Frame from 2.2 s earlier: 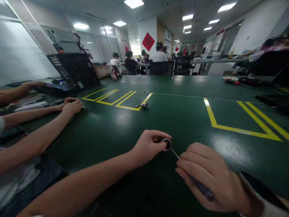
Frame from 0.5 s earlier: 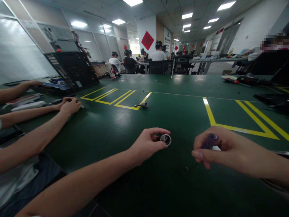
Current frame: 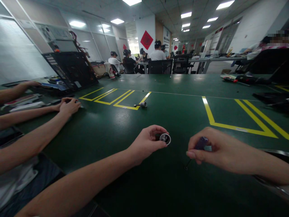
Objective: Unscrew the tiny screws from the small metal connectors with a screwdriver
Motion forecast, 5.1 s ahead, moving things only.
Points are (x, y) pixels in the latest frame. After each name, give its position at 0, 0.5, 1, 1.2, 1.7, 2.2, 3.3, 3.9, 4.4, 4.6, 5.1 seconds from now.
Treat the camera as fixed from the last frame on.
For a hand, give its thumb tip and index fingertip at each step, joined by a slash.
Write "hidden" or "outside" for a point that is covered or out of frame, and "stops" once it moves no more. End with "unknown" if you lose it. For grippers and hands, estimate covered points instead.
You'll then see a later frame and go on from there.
small round metal connector: (164, 139) (165, 137) (165, 134) (165, 136) (165, 138) (164, 142) (158, 131) (138, 114) (132, 109) stops
purple-handled screwdriver: (199, 146) (196, 142) (207, 125) (215, 128) (200, 166) (194, 177) (196, 167) (181, 133) stops
left hand: (170, 146)/(168, 134) (171, 146)/(168, 132) (169, 143)/(166, 129) (168, 143)/(168, 130) (169, 145)/(170, 132) (165, 141)/(170, 135) (162, 135)/(163, 125) (140, 116)/(140, 111) (136, 111)/(131, 101) (135, 110)/(133, 103) (133, 109)/(132, 104)
right hand: (187, 153)/(196, 164) (184, 150)/(191, 158) (201, 119)/(200, 128) (206, 124)/(203, 130) (185, 159)/(181, 164) (181, 166)/(181, 176) (183, 159)/(177, 159) (180, 136)/(172, 133) stops

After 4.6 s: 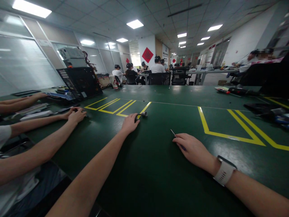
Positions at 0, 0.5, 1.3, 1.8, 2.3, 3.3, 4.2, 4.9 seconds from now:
small round metal connector: (136, 118) (136, 118) (192, 160) (177, 144) (178, 148) (179, 148) (177, 143) (175, 140)
purple-handled screwdriver: (179, 141) (179, 141) (197, 129) (209, 150) (205, 162) (207, 156) (203, 154) (209, 153)
left hand: (139, 120)/(137, 114) (137, 120)/(136, 115) (195, 170)/(196, 157) (186, 150)/(180, 147) (182, 148)/(181, 149) (186, 151)/(182, 151) (180, 145)/(179, 145) (178, 142)/(177, 142)
right hand: (179, 144)/(172, 142) (179, 144)/(172, 142) (188, 124)/(190, 128) (207, 141)/(199, 145) (193, 156)/(191, 162) (199, 149)/(196, 152) (197, 148)/(194, 150) (199, 146)/(198, 149)

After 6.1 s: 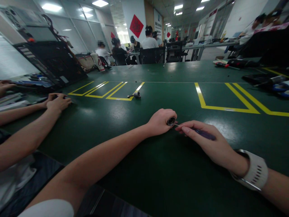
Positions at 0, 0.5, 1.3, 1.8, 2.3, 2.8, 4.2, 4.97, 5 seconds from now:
purple-handled screwdriver: (196, 131) (196, 135) (198, 125) (199, 125) (200, 127) (203, 127) (200, 125) (202, 127) (202, 128)
left hand: (177, 123)/(174, 123) (177, 124)/(174, 124) (174, 122)/(174, 122) (173, 119)/(172, 119) (170, 118)/(171, 118) (172, 120)/(172, 119) (173, 122)/(174, 121) (171, 118)/(171, 118) (170, 118)/(171, 117)
right hand: (184, 130)/(177, 129) (184, 133)/(178, 132) (188, 122)/(183, 124) (191, 120)/(186, 124) (189, 122)/(186, 128) (192, 123)/(185, 125) (189, 121)/(185, 123) (191, 122)/(190, 128) (191, 123)/(189, 129)

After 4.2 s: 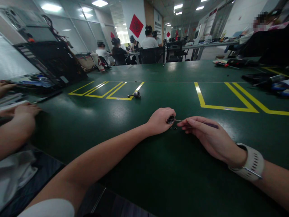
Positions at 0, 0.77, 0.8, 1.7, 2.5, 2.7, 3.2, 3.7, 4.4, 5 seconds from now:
small round metal connector: (171, 119) (169, 117) (168, 116) (158, 108) (166, 113) (168, 115) (173, 118) (172, 119) (172, 120) (168, 114)
purple-handled screwdriver: (199, 124) (201, 125) (201, 126) (201, 126) (209, 129) (209, 133) (200, 135) (197, 140) (195, 141) (198, 130)
left hand: (173, 121)/(173, 120) (170, 117)/(171, 117) (170, 117)/(170, 116) (170, 109)/(161, 109) (168, 118)/(171, 109) (168, 120)/(174, 110) (175, 122)/(177, 111) (174, 121)/(176, 111) (174, 121)/(176, 113) (169, 116)/(169, 107)
right hand: (188, 119)/(184, 122) (191, 121)/(189, 127) (190, 121)/(188, 128) (189, 118)/(190, 128) (194, 120)/(194, 133) (195, 124)/(191, 133) (187, 131)/(186, 135) (184, 135)/(182, 138) (184, 136)/(182, 140) (183, 124)/(182, 134)

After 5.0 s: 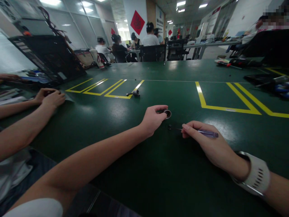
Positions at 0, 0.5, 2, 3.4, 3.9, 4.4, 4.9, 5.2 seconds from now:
small round metal connector: (167, 114) (168, 115) (170, 115) (166, 111) (167, 112) (170, 115) (171, 117) (172, 120)
purple-handled screwdriver: (199, 132) (199, 145) (205, 140) (198, 130) (204, 139) (202, 138) (202, 134) (200, 134)
left hand: (168, 117)/(169, 106) (170, 117)/(170, 107) (170, 116)/(170, 110) (168, 114)/(169, 106) (168, 115)/(168, 108) (170, 118)/(173, 109) (172, 120)/(174, 111) (174, 123)/(176, 114)
right hand: (183, 126)/(182, 136) (182, 136)/(186, 148) (188, 133)/(188, 142) (185, 125)/(183, 134) (184, 132)/(189, 145) (185, 131)/(186, 140) (184, 127)/(186, 140) (183, 128)/(185, 140)

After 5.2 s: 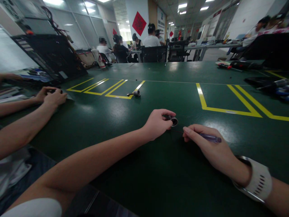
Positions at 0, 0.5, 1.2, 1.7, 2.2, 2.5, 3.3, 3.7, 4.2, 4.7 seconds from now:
purple-handled screwdriver: (201, 136) (201, 137) (208, 136) (203, 135) (200, 137) (199, 138) (198, 142) stops
right hand: (184, 129)/(186, 141) (184, 129)/(185, 141) (193, 130)/(189, 136) (190, 131)/(184, 131) (188, 132)/(182, 132) (188, 133)/(180, 133) (187, 138)/(179, 135) stops

